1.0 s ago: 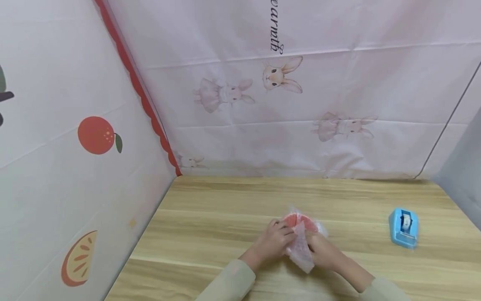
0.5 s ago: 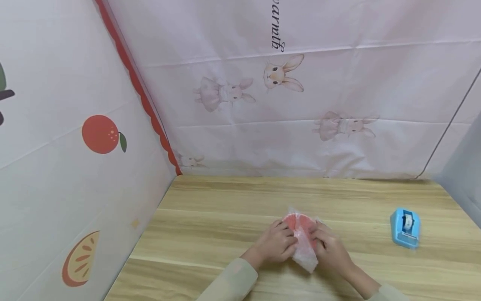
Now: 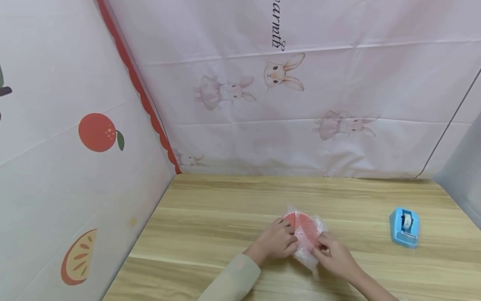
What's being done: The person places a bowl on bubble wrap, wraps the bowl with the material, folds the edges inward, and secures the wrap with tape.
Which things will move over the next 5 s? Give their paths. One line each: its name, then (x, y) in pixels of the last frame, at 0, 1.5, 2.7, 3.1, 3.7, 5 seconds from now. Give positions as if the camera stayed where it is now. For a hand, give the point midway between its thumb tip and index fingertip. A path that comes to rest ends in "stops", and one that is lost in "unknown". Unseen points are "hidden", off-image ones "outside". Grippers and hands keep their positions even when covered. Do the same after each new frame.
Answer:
piece of clear tape: hidden hidden hidden (406, 235) (308, 220) hidden
right hand: (310, 251) (325, 249) unknown

